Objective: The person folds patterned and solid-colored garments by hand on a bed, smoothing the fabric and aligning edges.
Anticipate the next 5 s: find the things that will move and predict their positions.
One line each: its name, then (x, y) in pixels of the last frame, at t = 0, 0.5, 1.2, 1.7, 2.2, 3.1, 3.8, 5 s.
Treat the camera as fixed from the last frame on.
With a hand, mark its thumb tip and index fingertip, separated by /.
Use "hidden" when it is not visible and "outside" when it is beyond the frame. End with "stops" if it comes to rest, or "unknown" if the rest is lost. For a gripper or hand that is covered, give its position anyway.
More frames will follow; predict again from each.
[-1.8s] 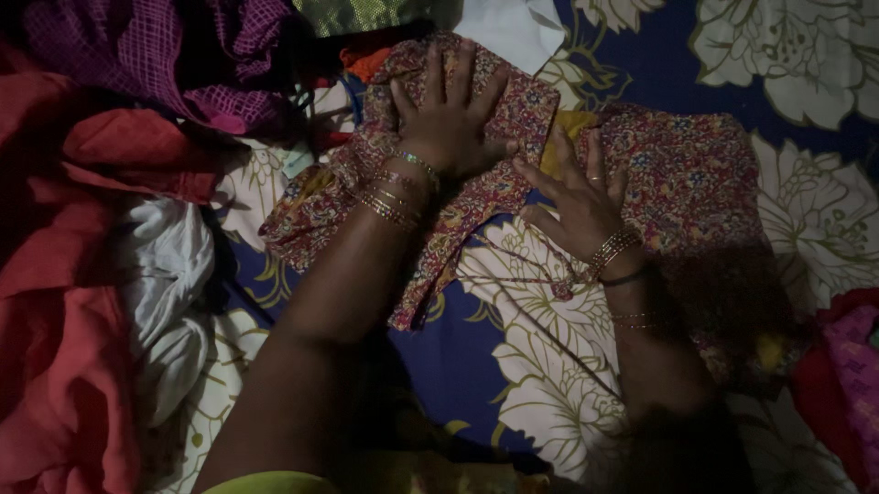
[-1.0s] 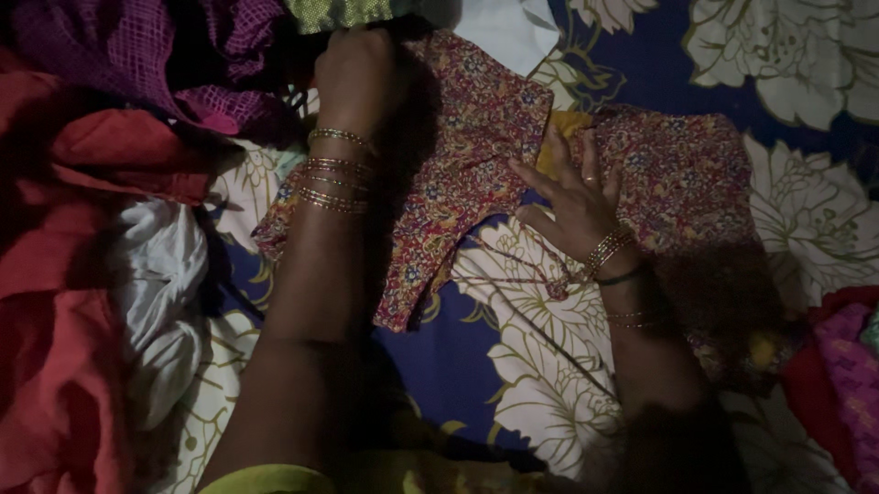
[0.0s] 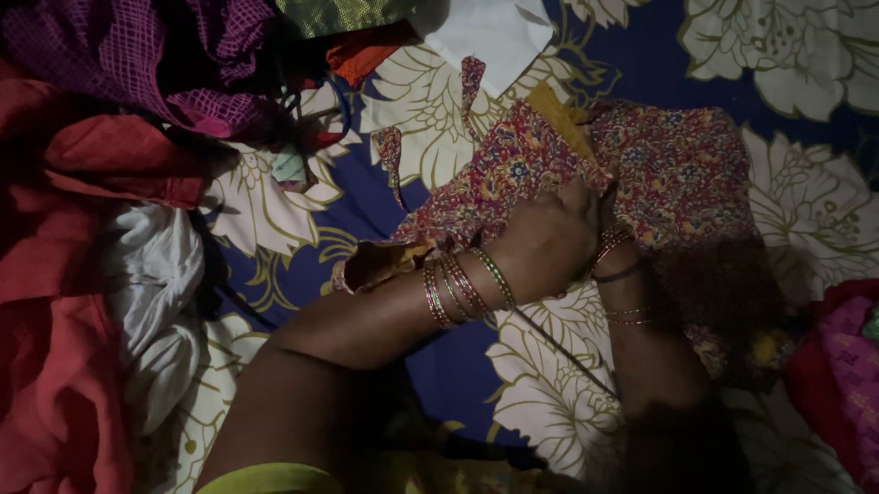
red floral blouse with mustard lining: (549, 165) (545, 137) (538, 140) (549, 169) (553, 181) (568, 166) (569, 206) (583, 223)
left hand: (575, 244)/(573, 201) (414, 20)/outside (450, 144)/(473, 117) (414, 309)/(423, 258) (408, 229)/(416, 203) (389, 62)/(380, 58) (440, 88)/(425, 115) (381, 69)/(377, 105)
right hand: (543, 231)/(558, 179) (521, 208)/(523, 159) (533, 213)/(512, 154) (602, 232)/(615, 215) (626, 308)/(634, 299) (690, 247)/(693, 228) (685, 232)/(685, 212) (656, 297)/(653, 286)

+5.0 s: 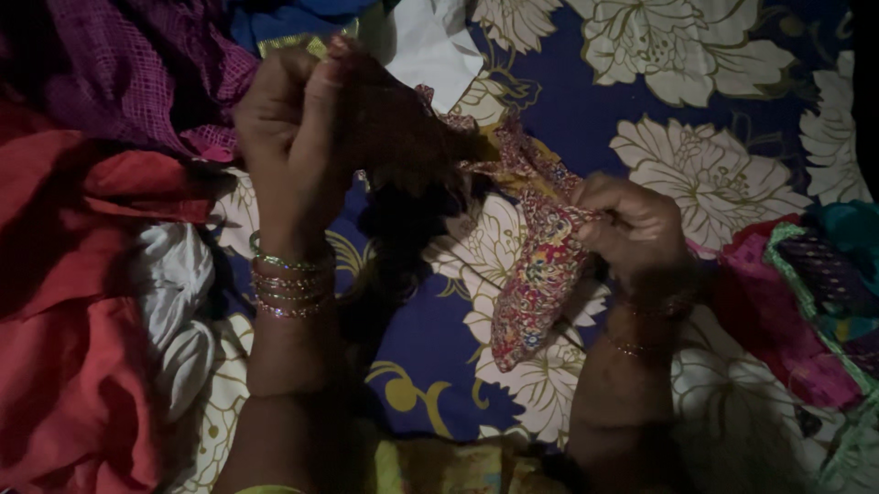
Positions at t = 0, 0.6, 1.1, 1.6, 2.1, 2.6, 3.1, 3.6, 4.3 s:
red floral blouse with mustard lining: (505, 172) (499, 192) (497, 199) (503, 195) (500, 196) (488, 194) (491, 189) (482, 176) (515, 200)
left hand: (329, 67)/(331, 96) (412, 104)/(405, 121) (415, 142)/(440, 118) (520, 210)/(525, 152) (461, 196)/(496, 154) (404, 192)/(452, 158) (470, 231)/(504, 186) (487, 256)/(498, 226) (468, 238)/(482, 201)
right hand: (582, 231)/(578, 224) (555, 221)/(545, 187) (556, 217)/(549, 184) (547, 227)/(539, 173) (557, 221)/(560, 198) (594, 181)/(604, 138) (499, 285)/(529, 209) (520, 231)/(537, 217) (608, 192)/(629, 195)

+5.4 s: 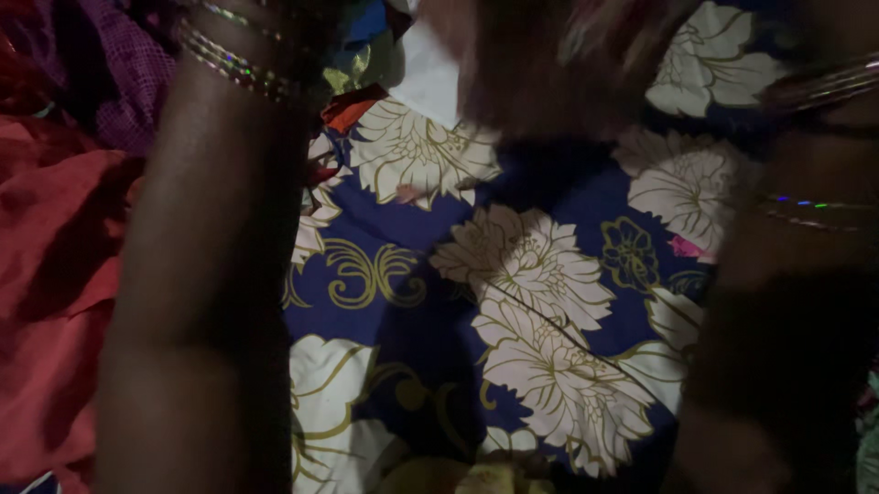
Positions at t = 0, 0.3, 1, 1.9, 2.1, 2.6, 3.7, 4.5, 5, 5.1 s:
red floral blouse with mustard lining: (556, 55) (596, 55) (523, 156) (530, 171) (519, 180) (511, 198) (513, 202) stops
right hand: (666, 119)/(682, 113) (619, 183)/(627, 176) (526, 203)/(514, 170) (595, 187)/(597, 159) (543, 239)/(527, 227) (488, 319)/(457, 303) (585, 208)/(590, 205) (556, 257)/(550, 221) (580, 255)/(575, 250) (581, 259)/(587, 254)

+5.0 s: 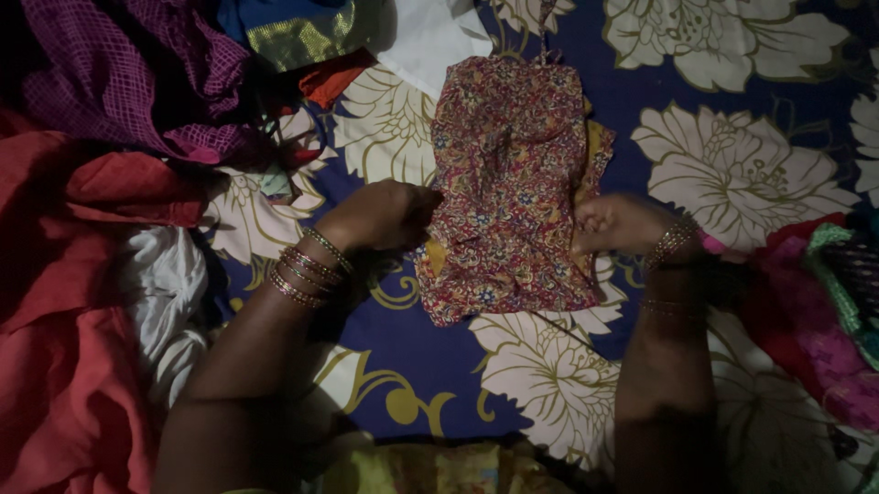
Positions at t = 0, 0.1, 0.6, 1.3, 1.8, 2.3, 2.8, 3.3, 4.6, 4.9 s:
left hand: (423, 233)/(436, 204) (421, 236)/(431, 209) (420, 231)/(416, 220) (433, 225)/(435, 197) (423, 229)/(429, 203) (429, 210)/(437, 186) (408, 215)/(432, 187) (385, 194)/(415, 167) (510, 298)/(522, 241) (503, 303)/(514, 254)
right hand: (575, 246)/(570, 239) (576, 249)/(582, 242) (556, 239)/(580, 241) (482, 248)/(495, 196) (591, 222)/(601, 188) (448, 304)/(443, 288) (445, 357)/(412, 313) (468, 360)/(450, 343) (566, 179)/(586, 154) (478, 229)/(466, 182)

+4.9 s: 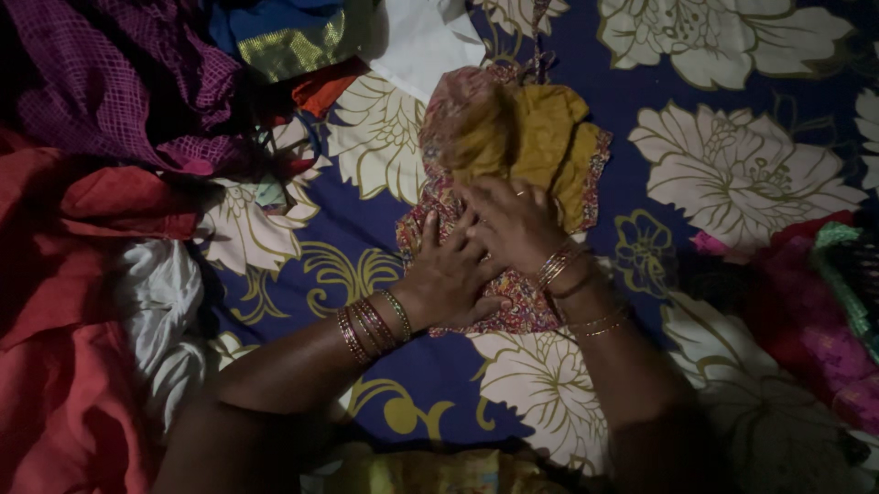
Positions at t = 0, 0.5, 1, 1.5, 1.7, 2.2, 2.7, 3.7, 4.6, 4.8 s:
right hand: (475, 232)/(461, 185) (544, 171)/(562, 174) (525, 173)/(511, 151) (566, 176)/(565, 165) (533, 186)/(530, 182) (589, 159)/(611, 154) (562, 153)/(565, 155) (584, 170)/(575, 160) (590, 155)/(613, 117) (582, 152)/(602, 117)

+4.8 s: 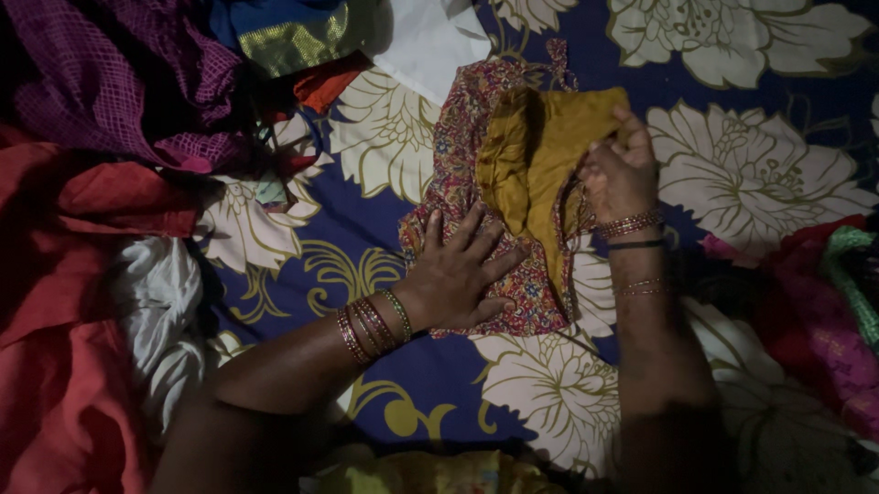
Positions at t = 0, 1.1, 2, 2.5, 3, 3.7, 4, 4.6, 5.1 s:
left hand: (505, 306)/(521, 248) (505, 307)/(519, 251) (505, 308)/(519, 251) (502, 310)/(503, 260) (506, 311)/(522, 254) (507, 313)/(524, 253) (507, 312)/(511, 267) (508, 312)/(524, 252) (505, 314)/(522, 257)
right hand: (593, 146)/(614, 110) (630, 144)/(637, 117) (628, 166)/(612, 150) (476, 258)/(459, 244) (527, 194)/(537, 149) (584, 156)/(631, 113) (453, 251)/(437, 183) (570, 157)/(620, 107) (501, 196)/(498, 144)

